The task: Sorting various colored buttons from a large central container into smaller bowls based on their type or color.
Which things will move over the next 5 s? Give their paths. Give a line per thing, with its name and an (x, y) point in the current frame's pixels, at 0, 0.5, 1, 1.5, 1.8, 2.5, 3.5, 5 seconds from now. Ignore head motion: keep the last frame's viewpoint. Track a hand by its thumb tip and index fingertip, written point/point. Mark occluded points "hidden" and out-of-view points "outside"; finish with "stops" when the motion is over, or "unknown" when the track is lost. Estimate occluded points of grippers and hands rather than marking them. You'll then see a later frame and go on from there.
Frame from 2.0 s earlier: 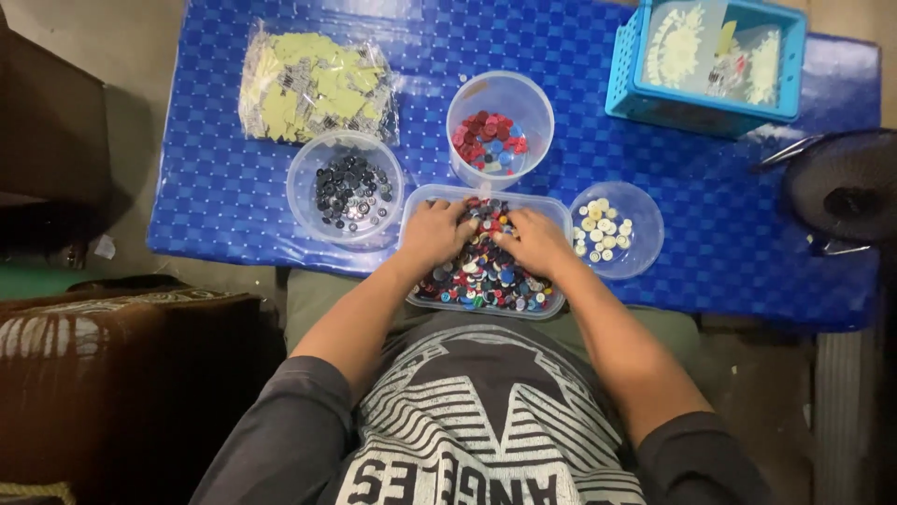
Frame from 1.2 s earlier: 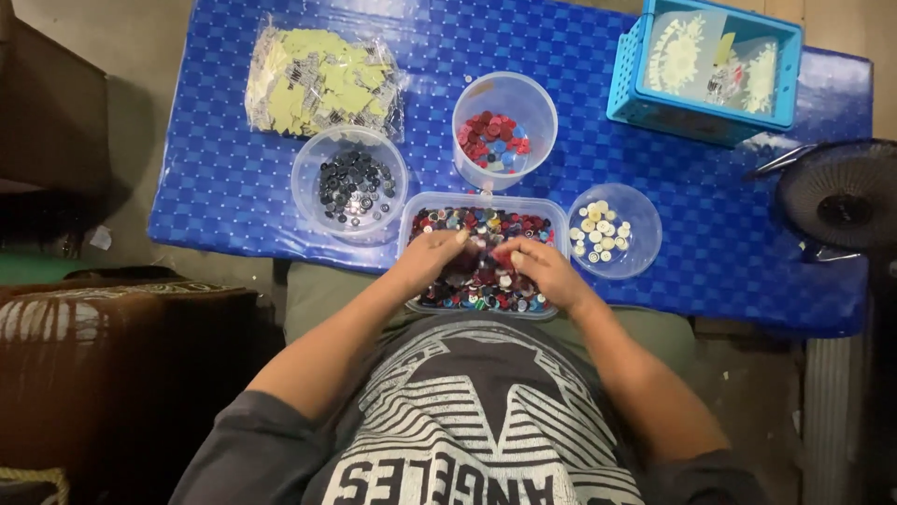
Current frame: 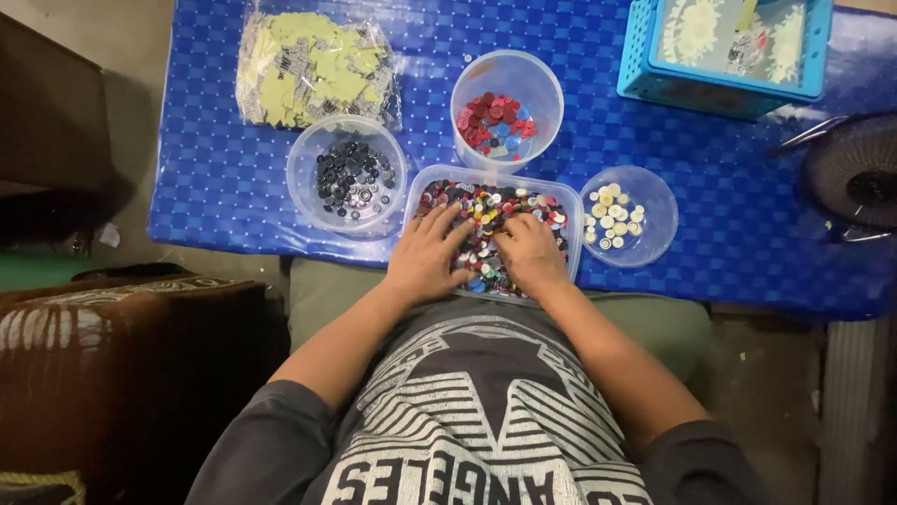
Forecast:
left hand: (469, 276)/(471, 224) (502, 258)/(494, 205) (470, 250)/(478, 214) (458, 217)/(466, 202) (475, 254)/(460, 212) (482, 259)/(485, 218) (427, 214)/(430, 208) (342, 170)/(338, 165)
right hand: (495, 243)/(500, 244) (525, 242)/(524, 226) (518, 242)/(516, 225) (527, 239)/(524, 225) (543, 233)/(538, 218) (561, 228)/(559, 220) (554, 217)/(566, 222) (654, 213)/(656, 215)

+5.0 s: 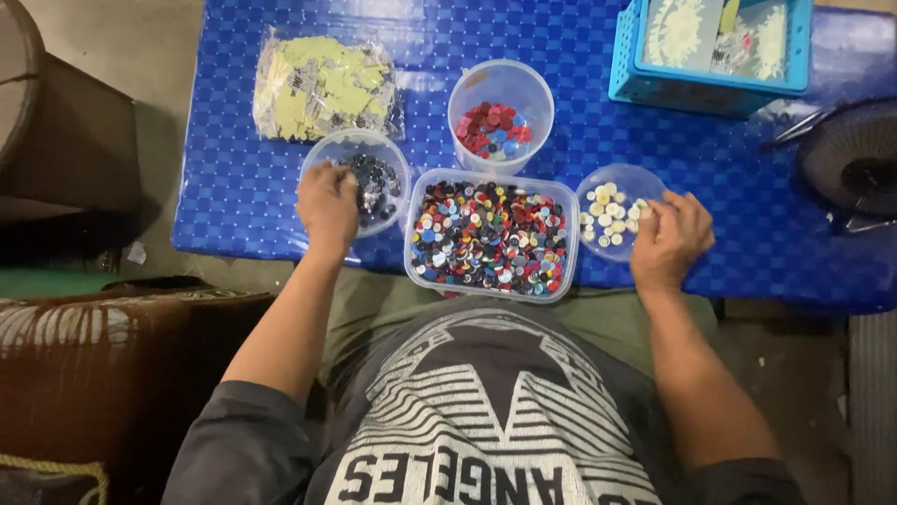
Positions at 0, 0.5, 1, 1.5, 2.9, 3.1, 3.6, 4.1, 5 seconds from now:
left hand: (350, 177)/(347, 174) (452, 227)/(453, 222) (443, 221)/(441, 218) (459, 240)/(459, 224) (419, 205)/(422, 198) (449, 221)/(451, 207) (443, 220)/(442, 210) (429, 198)/(435, 196) (447, 225)/(446, 213)
right hand: (648, 208)/(650, 210) (565, 226)/(565, 221) (523, 239)/(529, 234) (522, 239)/(530, 237) (559, 226)/(558, 221) (527, 220)/(529, 211) (530, 213)/(541, 219) (550, 136)/(550, 129) (538, 230)/(543, 224)

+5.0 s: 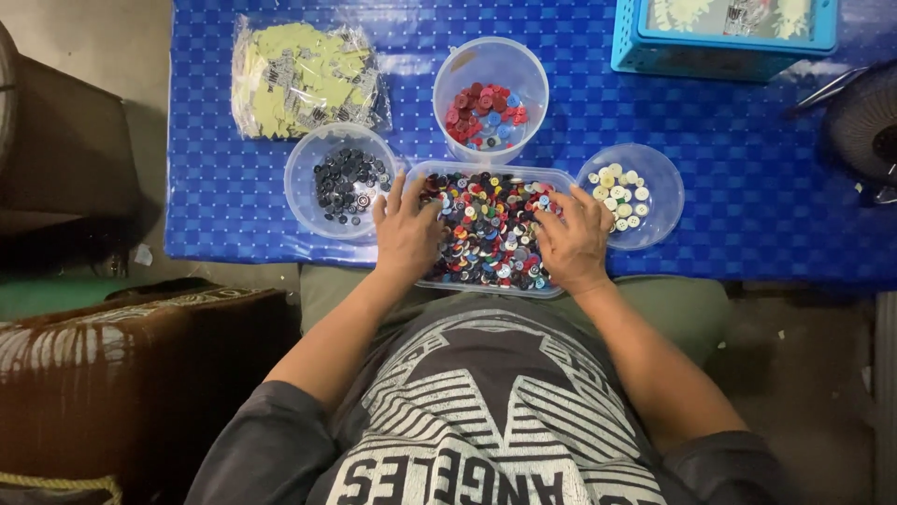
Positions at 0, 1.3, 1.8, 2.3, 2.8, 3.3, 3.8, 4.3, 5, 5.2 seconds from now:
left hand: (439, 222)/(436, 209) (445, 219)/(446, 204) (440, 223)/(448, 206) (401, 200)/(400, 189) (414, 203)/(416, 192) (422, 203)/(425, 209) (430, 228)/(428, 226) (442, 202)/(441, 192) (410, 191)/(413, 198) (384, 184)/(392, 186)

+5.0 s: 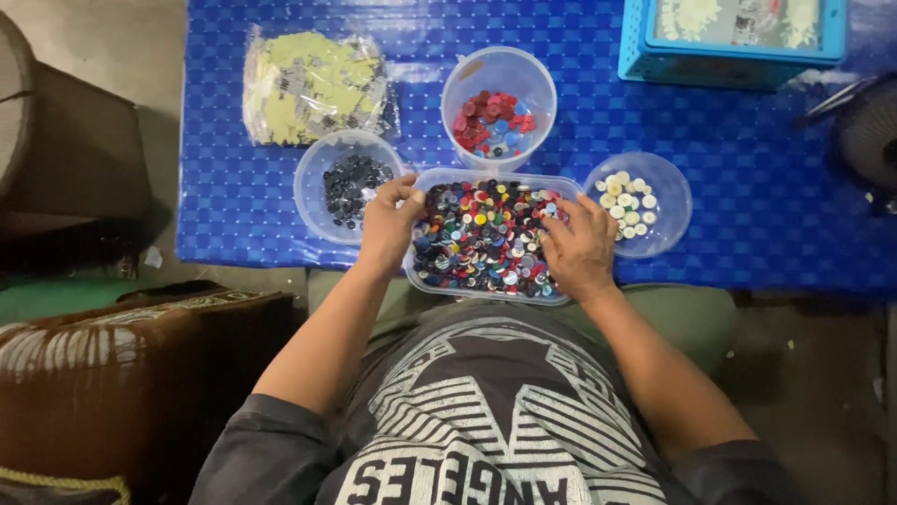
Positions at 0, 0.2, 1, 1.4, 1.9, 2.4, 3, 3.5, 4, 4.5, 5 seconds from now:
left hand: (421, 198)/(424, 205) (395, 190)/(403, 193) (382, 211)/(378, 197) (450, 228)/(452, 217) (453, 229)/(449, 217) (447, 226)/(448, 218) (452, 227)/(451, 217) (444, 224)/(443, 214) (459, 226)/(453, 222) (454, 217)/(449, 218) (424, 211)/(421, 202)
right hand: (541, 231)/(547, 224) (541, 232)/(547, 223) (540, 231)/(547, 222) (544, 227)/(550, 215) (523, 244)/(535, 240) (604, 209)/(599, 218) (535, 234)/(537, 229) (529, 235)/(540, 238) (533, 237)/(530, 234) stops

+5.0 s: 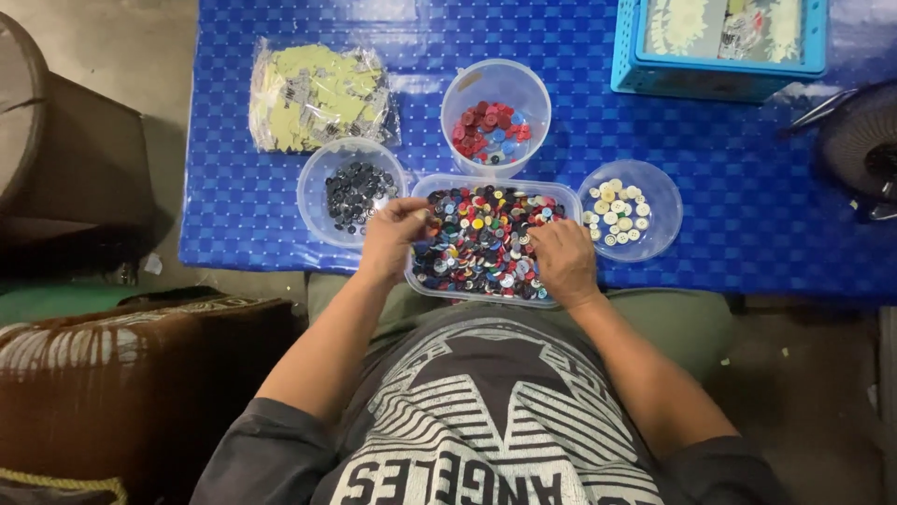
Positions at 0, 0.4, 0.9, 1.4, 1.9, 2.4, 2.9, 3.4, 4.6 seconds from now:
black button: (430, 212) (358, 193) hidden hidden hidden hidden hidden hidden hidden
left hand: (424, 214)/(421, 205) (356, 198)/(357, 188) (455, 224)/(455, 212) (453, 221)/(449, 209) (473, 212)/(465, 207) (475, 216)/(461, 217) (456, 215)/(455, 221) (439, 221)/(438, 222) (468, 236)/(465, 223)
right hand: (531, 237)/(532, 235) (649, 208)/(645, 206) (533, 242)/(536, 239) (532, 242)/(535, 233) (529, 242)/(533, 235) (528, 242)/(532, 235) (529, 241)/(533, 232) (529, 241)/(533, 233) (503, 232)/(508, 229)

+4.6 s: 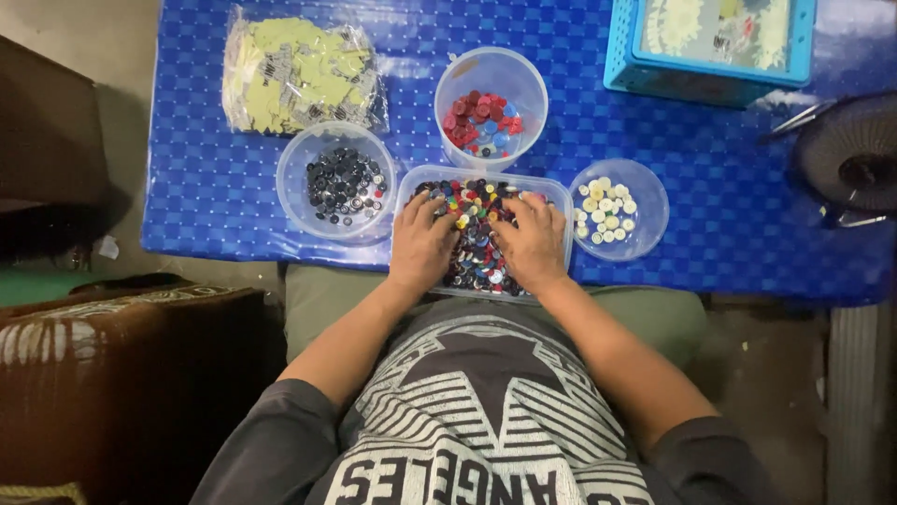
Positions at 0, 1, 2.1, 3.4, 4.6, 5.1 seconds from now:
white button: hidden hidden hidden (508, 247) (546, 224) (601, 218)
left hand: (457, 232)/(455, 219) (457, 232)/(455, 222) (454, 230)/(451, 222) (434, 216)/(433, 202) (439, 222)/(440, 211) (442, 224)/(441, 213)
right hand: (493, 229)/(498, 226) (511, 245)/(514, 242) (499, 247)/(508, 235) (509, 239)/(511, 236) (545, 228)/(541, 219) (609, 226)/(599, 212)

